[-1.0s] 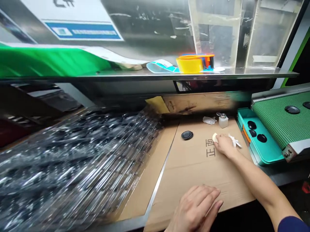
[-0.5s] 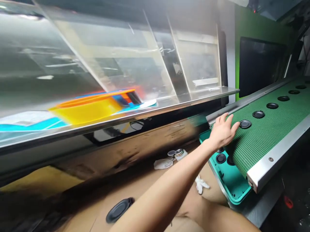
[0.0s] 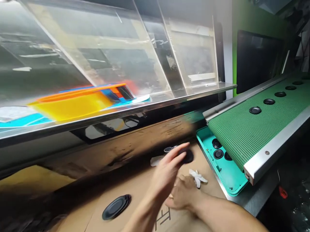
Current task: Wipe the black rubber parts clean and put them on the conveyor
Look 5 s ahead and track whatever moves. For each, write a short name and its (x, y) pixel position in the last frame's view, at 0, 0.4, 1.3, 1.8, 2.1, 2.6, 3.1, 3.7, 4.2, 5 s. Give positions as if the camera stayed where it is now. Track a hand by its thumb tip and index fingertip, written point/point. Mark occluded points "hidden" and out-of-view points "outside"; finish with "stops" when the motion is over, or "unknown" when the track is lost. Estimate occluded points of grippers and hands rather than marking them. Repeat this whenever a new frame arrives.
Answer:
black rubber disc: (186, 156) (146, 211) (149, 204) (150, 202) (148, 202) (152, 200) (154, 201) (140, 206) (154, 209) (158, 217)
round cream sponge pad: (162, 192) (158, 197) (157, 185) (163, 181) (163, 192) (158, 203) (164, 190) (176, 191) hidden hidden
small twisted white cloth: (198, 177) (198, 177) (198, 177) (198, 177) (198, 177) (198, 177) (198, 177) (198, 177) (155, 199) (161, 197)
left hand: (187, 153)/(187, 145) (148, 200)/(149, 199) (144, 198)/(155, 188) (142, 198)/(148, 193) (142, 197)/(148, 193) (145, 194)/(154, 186) (148, 195)/(154, 189) (131, 198)/(143, 192) (148, 199)/(163, 197) (154, 197)/(167, 212)
right hand: (165, 197)/(170, 189) (146, 214)/(151, 198) (148, 207)/(149, 195) (156, 197)/(156, 183) (158, 200)/(156, 189) (149, 202)/(158, 198) (158, 193)/(164, 188) (173, 178)/(179, 179) (164, 191)/(163, 191) (166, 200)/(169, 205)

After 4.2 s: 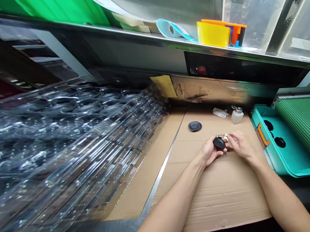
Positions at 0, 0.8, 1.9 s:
black rubber disc: (219, 144) (223, 150) (214, 141)
small twisted white cloth: (226, 138) (227, 139) (238, 133)
left hand: (216, 136)/(226, 140) (224, 136)/(228, 151) (211, 135)/(221, 136)
right hand: (229, 137)/(227, 137) (227, 144)/(227, 148) (238, 131)/(237, 135)

